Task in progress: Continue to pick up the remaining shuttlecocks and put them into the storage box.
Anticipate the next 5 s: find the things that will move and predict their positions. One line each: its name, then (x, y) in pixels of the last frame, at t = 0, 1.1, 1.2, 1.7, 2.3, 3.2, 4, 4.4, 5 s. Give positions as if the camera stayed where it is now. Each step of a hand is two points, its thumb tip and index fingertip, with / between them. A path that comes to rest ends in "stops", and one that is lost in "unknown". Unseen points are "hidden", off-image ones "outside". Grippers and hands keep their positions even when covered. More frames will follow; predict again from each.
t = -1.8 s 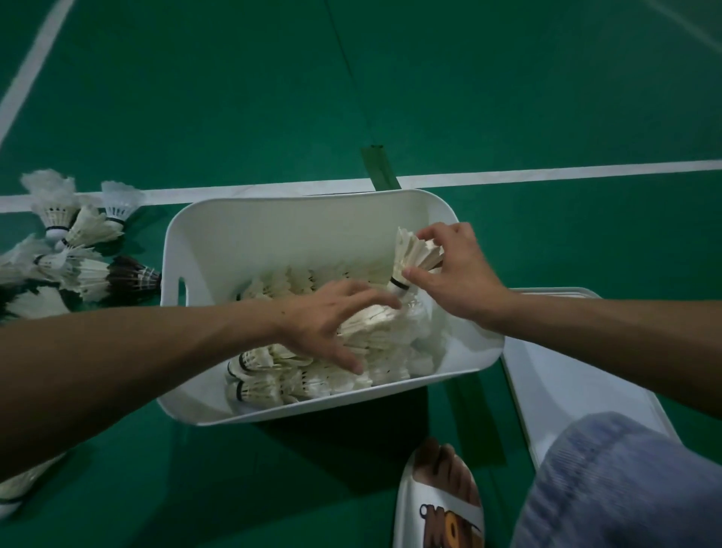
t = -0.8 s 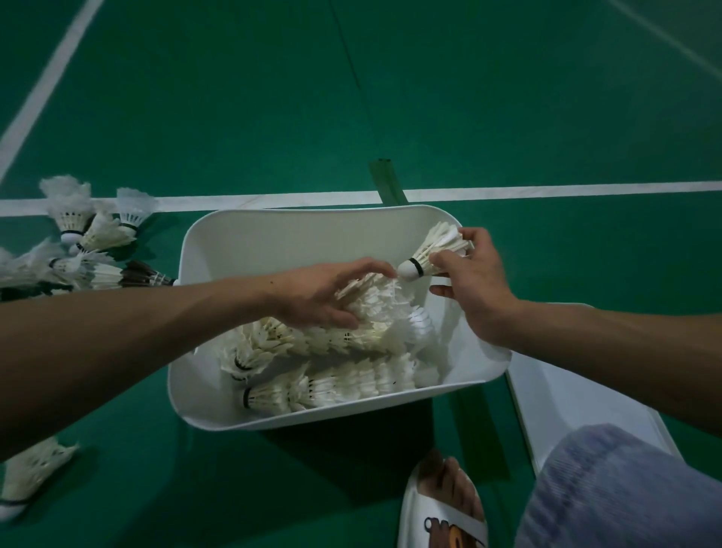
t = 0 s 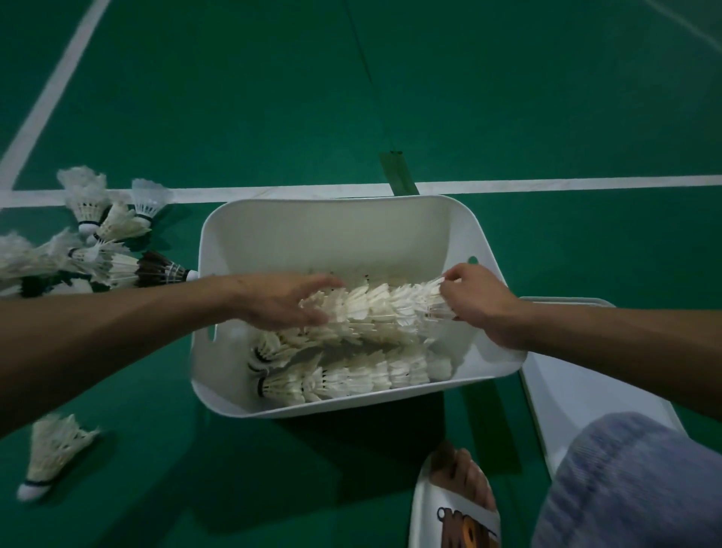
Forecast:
white feather shuttlecock: (434, 298) (417, 325) (416, 326) (412, 324) hidden hidden hidden hidden hidden
row of nested white shuttlecocks: (355, 308) (349, 331) (348, 334) (341, 338) stops
frayed cream shuttlecock: (52, 454) (52, 454) (52, 454) (52, 454) (52, 454) (36, 461) (60, 443) (67, 263) (265, 298)
white shuttlecock with black band: hidden hidden hidden hidden outside outside outside outside (89, 219)
left hand: (332, 319)/(353, 280) (316, 358)/(379, 322) (311, 360)/(380, 319) (321, 354)/(358, 299) (116, 315)/(113, 277) outside outside outside (203, 233)/(207, 187)
right hand: (446, 285)/(439, 285) (419, 353)/(398, 298) (418, 352)/(396, 301) (396, 354)/(388, 305) (96, 315)/(105, 276) (36, 456)/(24, 422) (58, 434)/(48, 406) (84, 251)/(75, 229) (282, 300)/(276, 280)

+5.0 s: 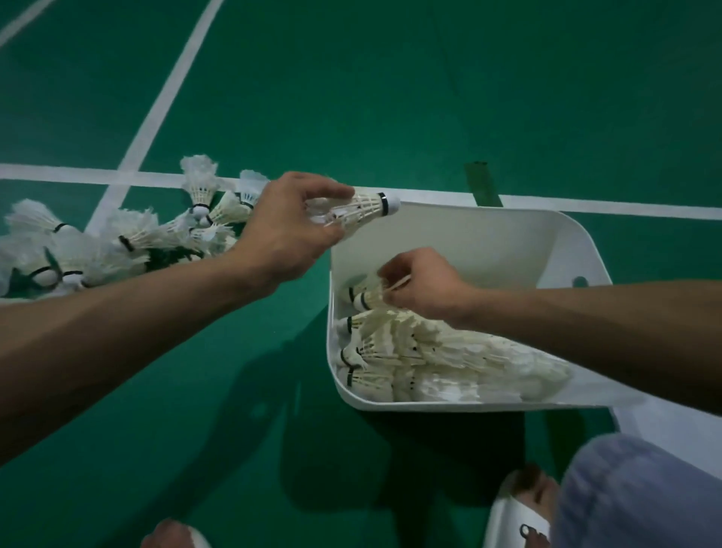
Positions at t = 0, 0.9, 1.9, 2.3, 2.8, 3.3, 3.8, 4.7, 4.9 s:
frayed cream shuttlecock: (372, 294) (364, 297) (388, 275) (371, 284) (366, 289) (368, 293) (368, 293) hidden hidden
white shuttlecock with black band: (361, 209) (368, 207) (326, 196) (305, 210) (314, 217) (389, 257) (411, 251) (379, 293) (383, 288)
left hand: (343, 227)/(352, 185) (358, 222)/(366, 187) (336, 210)/(327, 178) (320, 222)/(312, 194) (329, 229)/(324, 198) (375, 259)/(398, 194) (402, 255)/(420, 203) (357, 284)/(342, 202) (354, 286)/(343, 203)
right hand: (387, 297)/(379, 278) (406, 271)/(421, 256) (374, 294)/(383, 248) (359, 306)/(368, 251) (368, 304)/(372, 276) (414, 270)/(421, 228) (414, 256)/(410, 215) (393, 308)/(391, 283) (393, 302)/(400, 272)

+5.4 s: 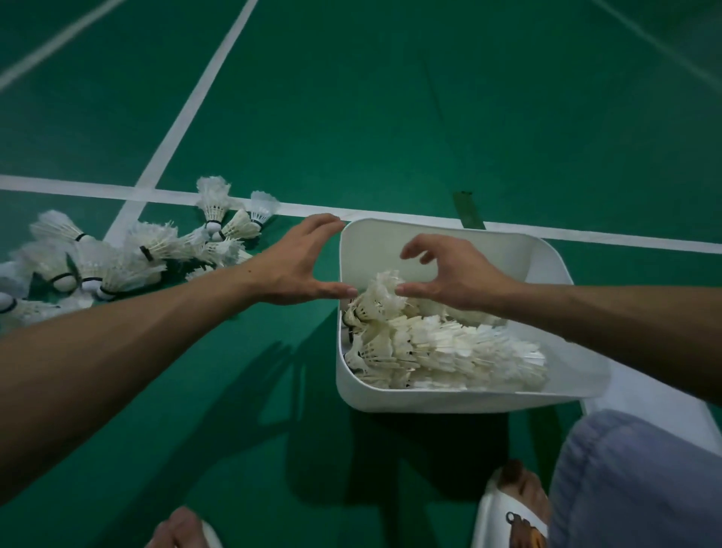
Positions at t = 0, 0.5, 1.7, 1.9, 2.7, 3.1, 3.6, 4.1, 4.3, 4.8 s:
black feather shuttlecock: (280, 278) (280, 278) (280, 293) (272, 297) (341, 194) (422, 256) (412, 278) (432, 286) stops
cream feather shuttlecock: hidden hidden (251, 271) (247, 274) (281, 167) (393, 165) (393, 189) (423, 201) (427, 204) (444, 203)
white feather shuttlecock: hidden hidden (208, 312) (210, 313) (284, 224) (397, 226) (389, 244) (415, 255) (427, 256) (468, 261)
left hand: (359, 295)/(348, 220) (279, 300)/(272, 244) (206, 309)/(212, 271) (209, 304)/(228, 269) (276, 215)/(279, 159) (384, 221)/(400, 155) (377, 238)/(400, 185) (403, 247)/(430, 202) (415, 251)/(435, 204) (448, 242)/(450, 205)
right hand: (392, 288)/(400, 256) (286, 275)/(298, 249) (270, 272)/(242, 249) (266, 291)/(234, 254) (329, 182)/(331, 161) (422, 264)/(440, 255) (406, 295)/(408, 282) (441, 289)/(448, 283) (446, 273)/(459, 257) (454, 278)/(458, 229)

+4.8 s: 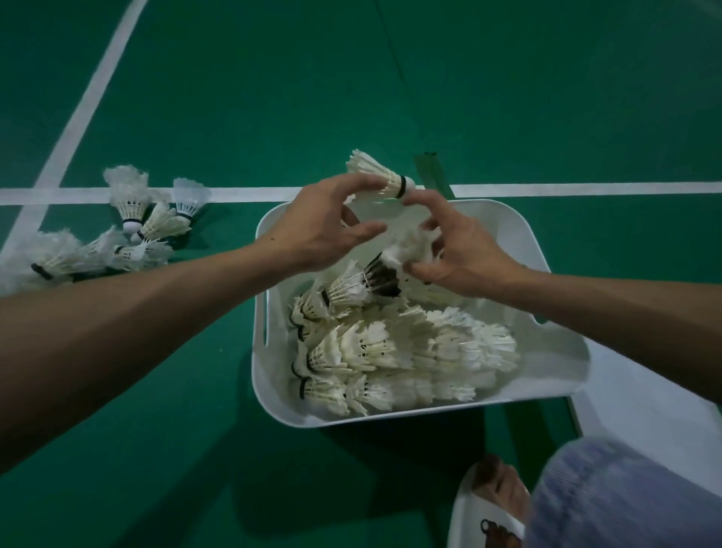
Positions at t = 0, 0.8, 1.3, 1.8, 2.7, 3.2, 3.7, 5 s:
black feather shuttlecock: (380, 277) (380, 277) (380, 277) (380, 277) (380, 299) (380, 293) (383, 301) (378, 296)
cream feather shuttlecock: (378, 176) (344, 181) (344, 181) (403, 223) (425, 284) (413, 290) (417, 291) hidden
white feather shuttlecock: (408, 249) (401, 263) (398, 275) (401, 290) stops
left hand: (386, 225)/(386, 177) (341, 226)/(354, 183) (331, 219)/(354, 185) (379, 234)/(402, 224) (363, 315)/(404, 267) (350, 314)/(402, 263) (345, 327)/(405, 287) (134, 285)/(137, 239)
right hand: (402, 266)/(401, 206) (413, 262)/(405, 267) (409, 275)/(405, 287) (428, 248)/(439, 211) (430, 265)/(431, 284) (414, 274)/(416, 295) (419, 285)/(425, 298) (165, 236)/(174, 206)

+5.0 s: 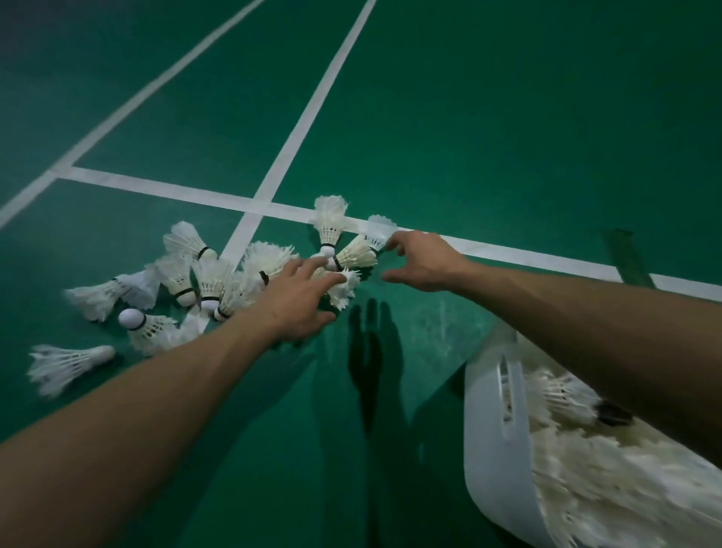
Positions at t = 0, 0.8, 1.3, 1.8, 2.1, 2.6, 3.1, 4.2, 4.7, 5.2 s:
cream shuttlecock with black band: (354, 254) (377, 268) (399, 253) (580, 271) outside outside (716, 417) outside outside hidden
ragged white shuttlecock: (341, 288) (341, 288) (327, 335) (341, 411) stops
worn white shuttlecock: (239, 294) (300, 291) (337, 290) (454, 234) (647, 288) (681, 365) (670, 368) outside (677, 420) (613, 404)
worn white shuttlecock: hidden hidden (344, 267) (442, 190) (617, 224) (649, 309) (641, 314) (719, 377) outside outside
left hand: (338, 313)/(347, 269) (323, 289)/(362, 280) (342, 290)/(336, 258) (448, 232)/(417, 186) (598, 284)/(586, 223) (646, 355)/(627, 304) (644, 361)/(617, 308) outside/(675, 316) (670, 446)/(718, 381) (621, 444)/(671, 419)
right hand: (380, 275)/(386, 247) (391, 256)/(379, 249) (410, 253)/(399, 228) (577, 278)/(569, 224) (711, 346)/(700, 283) outside (681, 430)/(659, 381) (715, 408)/outside outside outside

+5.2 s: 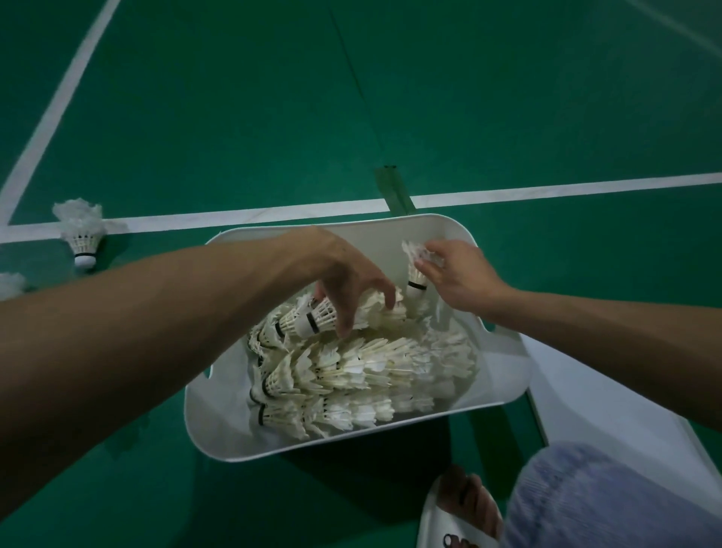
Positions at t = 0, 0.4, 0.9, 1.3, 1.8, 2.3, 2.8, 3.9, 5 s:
worn white shuttlecock: (322, 315) (316, 316) (253, 350) (306, 296) (376, 277) (427, 273) (423, 276) (424, 270) (431, 268)
worn white shuttlecock: (420, 268) (413, 286) (398, 296) (401, 300) hidden hidden hidden hidden hidden
left hand: (340, 345)/(393, 309) (340, 330)/(393, 283) (275, 371)/(341, 308) (309, 325)/(340, 268) (393, 307)/(398, 227) (333, 341)/(406, 296) (326, 332)/(401, 309) (342, 313)/(414, 311) (370, 318)/(434, 309)
right hand: (417, 257)/(421, 264) (415, 276)/(410, 286) (409, 284)/(400, 282) (415, 267)/(415, 287) (387, 298)/(386, 256) (432, 261)/(428, 233) (424, 279)/(412, 252) (436, 274)/(424, 240) (439, 272)/(426, 236)

